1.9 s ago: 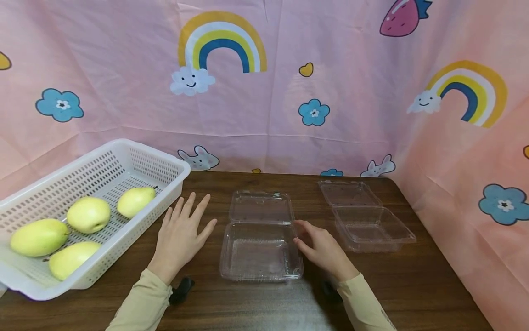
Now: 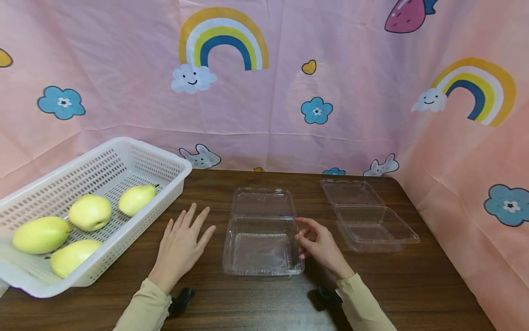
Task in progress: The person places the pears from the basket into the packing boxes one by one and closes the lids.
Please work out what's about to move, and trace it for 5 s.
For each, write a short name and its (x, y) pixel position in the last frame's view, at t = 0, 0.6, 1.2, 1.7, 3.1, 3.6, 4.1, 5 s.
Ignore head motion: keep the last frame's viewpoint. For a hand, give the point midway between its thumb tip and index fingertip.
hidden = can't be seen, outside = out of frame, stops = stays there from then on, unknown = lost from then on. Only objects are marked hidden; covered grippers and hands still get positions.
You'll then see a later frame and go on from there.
left hand: (203, 218) (203, 215) (196, 207) (191, 200) (136, 189) (132, 187) (133, 191) (140, 191)

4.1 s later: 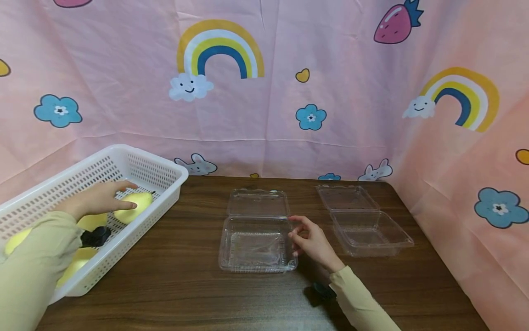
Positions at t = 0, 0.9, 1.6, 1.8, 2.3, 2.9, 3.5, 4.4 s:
yellow pear: (133, 207) (134, 206) (131, 208) (129, 208) (128, 200) (123, 194) (125, 190) (138, 185)
left hand: (129, 197) (136, 198) (134, 201) (133, 201) (130, 190) (126, 183) (128, 180) (139, 176)

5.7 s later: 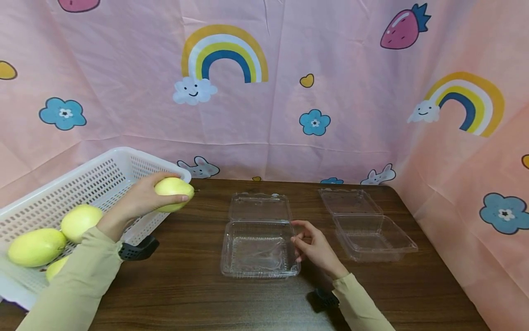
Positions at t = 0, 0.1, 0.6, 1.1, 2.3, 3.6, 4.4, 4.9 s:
yellow pear: (174, 194) (176, 195) (188, 201) (203, 212) (247, 234) (274, 253) (273, 248) (273, 248)
left hand: (176, 186) (179, 187) (190, 195) (206, 206) (251, 233) (274, 259) (270, 244) (259, 240)

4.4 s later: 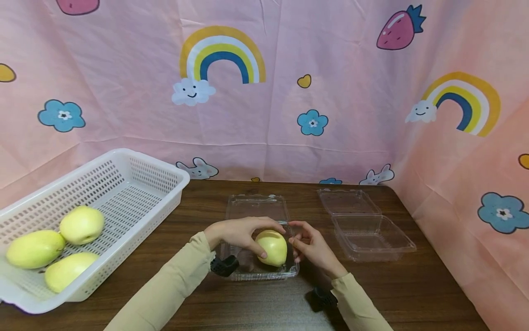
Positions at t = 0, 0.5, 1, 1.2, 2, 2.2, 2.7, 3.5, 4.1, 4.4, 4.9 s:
left hand: (268, 244) (257, 240) (256, 242) (260, 243) (264, 242) (263, 241) (257, 237) (238, 232) (232, 233) (225, 236) (215, 237)

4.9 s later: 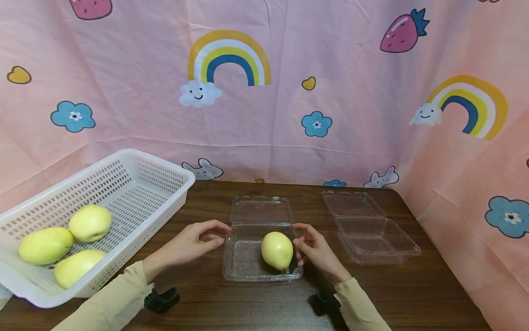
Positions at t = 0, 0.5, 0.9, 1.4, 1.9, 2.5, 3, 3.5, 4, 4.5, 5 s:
left hand: (219, 235) (211, 237) (206, 236) (205, 239) (203, 240) (206, 236) (199, 231) (189, 225) (182, 218) (179, 216) (173, 214)

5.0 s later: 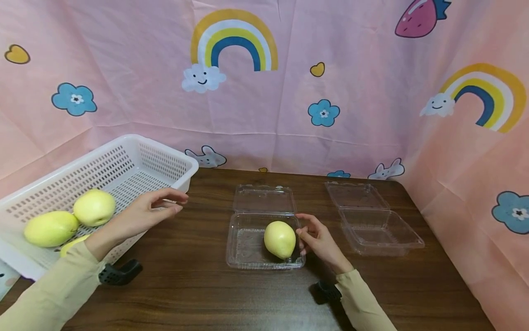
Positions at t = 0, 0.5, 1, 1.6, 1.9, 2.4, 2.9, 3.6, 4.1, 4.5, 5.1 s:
left hand: (177, 203) (162, 198) (150, 196) (137, 193) (131, 190) (119, 184) (113, 185) (99, 179) (85, 182) (83, 184) (96, 200)

